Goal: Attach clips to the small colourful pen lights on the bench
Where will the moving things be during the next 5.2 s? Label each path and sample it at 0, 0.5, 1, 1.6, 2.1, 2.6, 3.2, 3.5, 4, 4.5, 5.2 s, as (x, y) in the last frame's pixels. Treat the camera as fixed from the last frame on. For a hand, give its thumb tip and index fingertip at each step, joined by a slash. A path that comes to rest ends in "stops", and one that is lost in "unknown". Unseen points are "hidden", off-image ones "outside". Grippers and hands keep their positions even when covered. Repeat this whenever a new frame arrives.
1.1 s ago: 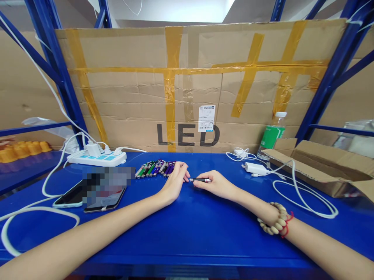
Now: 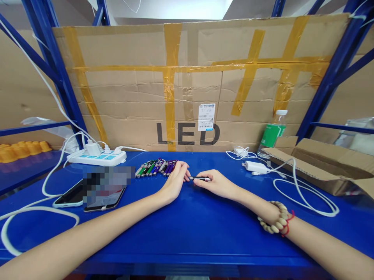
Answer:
right hand: (193, 180)/(195, 187) (193, 179)/(196, 187) (193, 180)/(194, 187) (193, 181)/(192, 188) (192, 183)/(193, 189) (193, 181)/(193, 188) (194, 181)/(193, 186) (194, 181)/(193, 186) (193, 181)/(195, 189) (192, 183)/(194, 189) (198, 172)/(201, 185)

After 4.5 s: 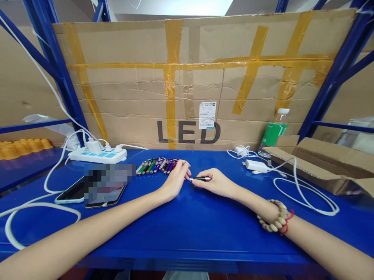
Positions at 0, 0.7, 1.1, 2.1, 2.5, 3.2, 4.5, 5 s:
black pen light: (200, 179) (199, 178) (210, 163) (215, 162) stops
silver pen light: hidden hidden hidden (187, 171) (187, 190) (199, 177) (199, 175) (201, 174)
left hand: (188, 162)/(191, 168) (188, 162)/(190, 166) (184, 172)/(184, 168) (187, 171)/(188, 173) (195, 172)/(195, 174) (202, 183)/(196, 184) (193, 177)/(194, 173) (183, 160)/(185, 163)
right hand: (192, 181)/(195, 187) (198, 170)/(201, 183) (217, 166)/(211, 159) (199, 179)/(192, 172) (195, 179)/(195, 183) (201, 167)/(200, 163) (194, 176)/(189, 178) (195, 174)/(192, 177)

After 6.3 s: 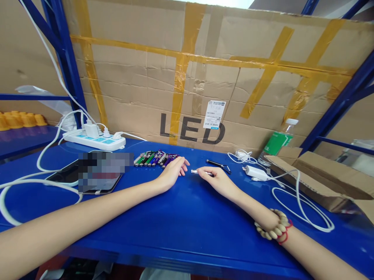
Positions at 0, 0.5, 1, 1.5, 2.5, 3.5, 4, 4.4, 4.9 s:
silver pen light: (201, 172) (202, 174) (203, 173) (204, 173) (215, 163) stops
left hand: (184, 157)/(189, 166) (184, 158)/(189, 166) (185, 158)/(190, 167) (185, 157)/(187, 162) (183, 169)/(185, 168) (195, 177)/(197, 172) (198, 180)/(197, 185) (194, 178)/(190, 176) (192, 176)/(193, 175)
right hand: (198, 171)/(193, 175) (195, 174)/(194, 180) (197, 172)/(194, 177) (202, 170)/(195, 171) (214, 171)/(207, 169) (206, 175)/(199, 170) (206, 175)/(198, 166) (205, 175)/(197, 167) (199, 178)/(196, 176)

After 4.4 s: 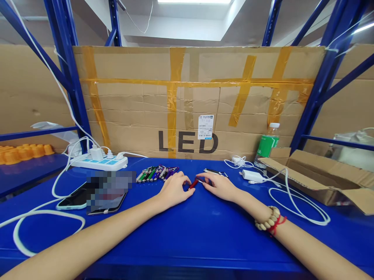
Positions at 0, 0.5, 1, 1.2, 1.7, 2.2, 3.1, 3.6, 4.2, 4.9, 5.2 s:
red pen light: (193, 184) (196, 185) (194, 184) (193, 181) (195, 179) (197, 184) (198, 181) stops
left hand: (193, 188)/(190, 186) (191, 186)/(193, 186) (193, 183)/(192, 184) (193, 181)/(192, 184) (192, 181)/(193, 180) (193, 186)/(199, 184) (193, 182)/(194, 180) (185, 176)/(188, 170) (183, 169)/(188, 170) (183, 169)/(188, 172) (183, 169)/(188, 173)
right hand: (204, 184)/(196, 178) (198, 188)/(195, 186) (197, 184)/(196, 183) (198, 181)/(196, 178) (207, 182)/(194, 177) (194, 188)/(193, 189) (196, 183)/(193, 184) (197, 181)/(194, 181) (193, 189)/(192, 187) (195, 184)/(193, 183) (195, 184)/(193, 183)

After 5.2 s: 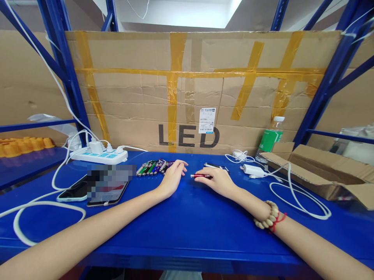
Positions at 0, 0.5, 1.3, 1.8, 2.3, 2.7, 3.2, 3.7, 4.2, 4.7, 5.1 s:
red pen light: (200, 176) (200, 175) (201, 175) (201, 176) (201, 177) (200, 177) (201, 177) (202, 171) (211, 168) hidden hidden
left hand: (183, 163)/(188, 166) (183, 163)/(188, 167) (183, 164)/(189, 168) (184, 164)/(189, 169) (184, 164)/(189, 169) (183, 164)/(189, 169) (185, 165)/(190, 170) (190, 177)/(192, 177) (187, 178)/(182, 170) (191, 179)/(197, 177) (190, 180)/(191, 176)
right hand: (195, 178)/(193, 177) (195, 177)/(192, 176) (195, 177)/(193, 176) (195, 179)/(193, 177) (194, 180)/(194, 180) (195, 179)/(194, 179) (196, 178)/(194, 178) (207, 175)/(201, 170) (216, 171)/(212, 171) (208, 171)/(202, 167) (197, 180)/(193, 176)

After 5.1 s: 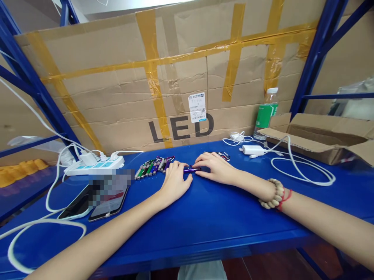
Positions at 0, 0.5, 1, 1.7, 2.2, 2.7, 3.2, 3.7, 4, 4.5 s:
purple pen light: (191, 170) (199, 172) (202, 172) (200, 174) (197, 169) (200, 172) stops
left hand: (190, 174)/(190, 169) (190, 174)/(194, 177) (191, 174)/(195, 177) (194, 175)/(193, 181) (195, 172)/(196, 167) (194, 170)/(196, 167) (187, 162)/(191, 165) stops
right hand: (196, 172)/(192, 169) (194, 176)/(190, 174) (195, 176)/(195, 177) (196, 168)/(206, 182) (197, 169)/(197, 171) (193, 176)/(192, 177) stops

